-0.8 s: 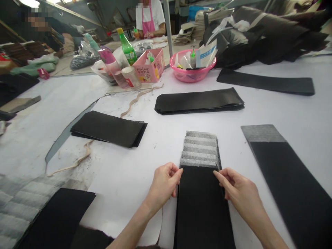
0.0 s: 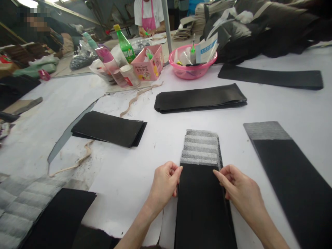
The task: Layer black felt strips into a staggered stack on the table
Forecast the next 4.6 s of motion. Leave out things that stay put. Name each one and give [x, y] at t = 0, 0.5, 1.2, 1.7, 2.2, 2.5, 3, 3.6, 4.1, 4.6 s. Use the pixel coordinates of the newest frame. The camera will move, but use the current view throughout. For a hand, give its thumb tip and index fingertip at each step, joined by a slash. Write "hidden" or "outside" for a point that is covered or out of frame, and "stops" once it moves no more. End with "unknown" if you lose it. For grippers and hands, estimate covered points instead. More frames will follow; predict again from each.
left hand: [183, 166]/[179, 177] [183, 173]/[182, 177] [183, 172]/[181, 178] [183, 166]/[179, 174] stops
right hand: [215, 171]/[222, 181] [214, 173]/[221, 173] [220, 175]/[221, 181] stops

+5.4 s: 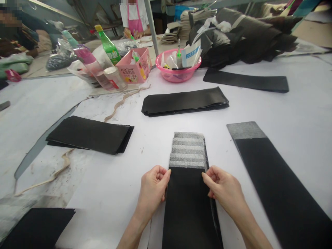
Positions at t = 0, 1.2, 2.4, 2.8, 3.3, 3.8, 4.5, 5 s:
black felt strip: [189, 210] [190, 214] [189, 236] [189, 239] [191, 241] [190, 243] outside outside
left hand: [172, 169]/[169, 178] [170, 170]/[168, 178] [175, 180]/[182, 168] [170, 175]/[177, 171] [173, 171]/[174, 171] stops
right hand: [203, 173]/[208, 183] [204, 173]/[208, 182] [190, 188]/[183, 172] [206, 178]/[202, 172] [189, 168]/[189, 167] [189, 169]/[189, 166] [188, 172]/[187, 168] [188, 171]/[187, 168]

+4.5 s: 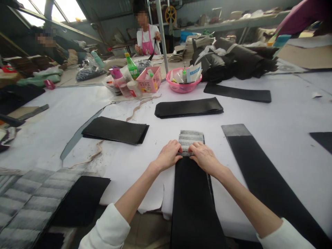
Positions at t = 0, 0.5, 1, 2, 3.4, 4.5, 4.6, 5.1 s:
left hand: [182, 157]/[181, 153] [182, 157]/[182, 154] [181, 157]/[185, 156] [182, 158]/[187, 154] [184, 160]/[189, 155] [182, 160]/[184, 157] stops
right hand: [191, 157]/[191, 153] [191, 157]/[190, 154] [192, 156]/[191, 155] [197, 156]/[191, 155] [195, 159]/[190, 158] stops

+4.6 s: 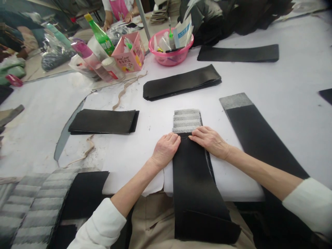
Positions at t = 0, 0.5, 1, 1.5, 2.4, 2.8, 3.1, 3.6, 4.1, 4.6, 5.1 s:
black felt strip: [197, 182] [198, 182] [197, 183] [198, 183] [197, 182] [197, 180] [196, 179] [195, 175] [192, 177] [196, 190] [197, 195]
left hand: [178, 142]/[180, 139] [176, 143]/[179, 139] [174, 144]/[179, 139] [175, 144]/[181, 139] [173, 144]/[178, 140] [172, 145]/[176, 140] [171, 145]/[176, 141] [170, 145]/[175, 141] [167, 140]/[170, 136] [186, 146]/[187, 147] [177, 150]/[178, 151]
right hand: [194, 140]/[190, 138] [195, 140]/[190, 138] [196, 140]/[190, 139] [196, 140]/[190, 139] [200, 140]/[194, 138] [203, 140]/[196, 139] [205, 140]/[198, 139] [209, 133]/[206, 133] [192, 140]/[195, 138] [189, 146]/[192, 149] [200, 147]/[203, 151]

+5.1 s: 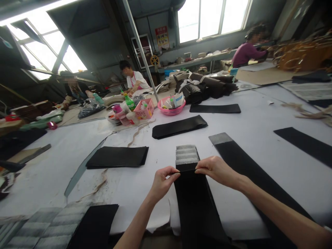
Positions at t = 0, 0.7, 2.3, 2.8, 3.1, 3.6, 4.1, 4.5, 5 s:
black felt strip: [197, 211] [188, 194] [232, 139] [226, 139] [218, 134] [178, 123] stops
left hand: [179, 173]/[180, 175] [182, 168]/[182, 170] [197, 203]/[192, 195] [199, 186]/[188, 151] [183, 173]/[185, 171] [153, 126]/[153, 127] [158, 128]/[155, 127] [156, 130]/[152, 127] [181, 164]/[182, 163]
right hand: [195, 170]/[198, 174] [188, 169]/[192, 173] unknown

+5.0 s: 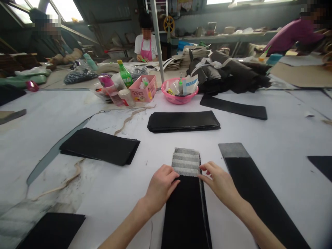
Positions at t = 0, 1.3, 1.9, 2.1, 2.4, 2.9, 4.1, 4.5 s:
black felt strip with gray end: [185, 213] [182, 240] [183, 241] [183, 241] [183, 242] [183, 248] outside outside
left hand: [178, 180]/[180, 178] [179, 198]/[179, 190] [179, 198]/[179, 190] [179, 198]/[179, 190] [179, 197]/[179, 190] [178, 198]/[177, 192] outside/[187, 232] outside
right hand: [200, 172]/[201, 170] [194, 180]/[193, 179] [193, 185]/[189, 180] [189, 184]/[194, 172] [190, 179]/[195, 168] [188, 193]/[187, 182] [204, 181]/[201, 176] [217, 176]/[212, 174]

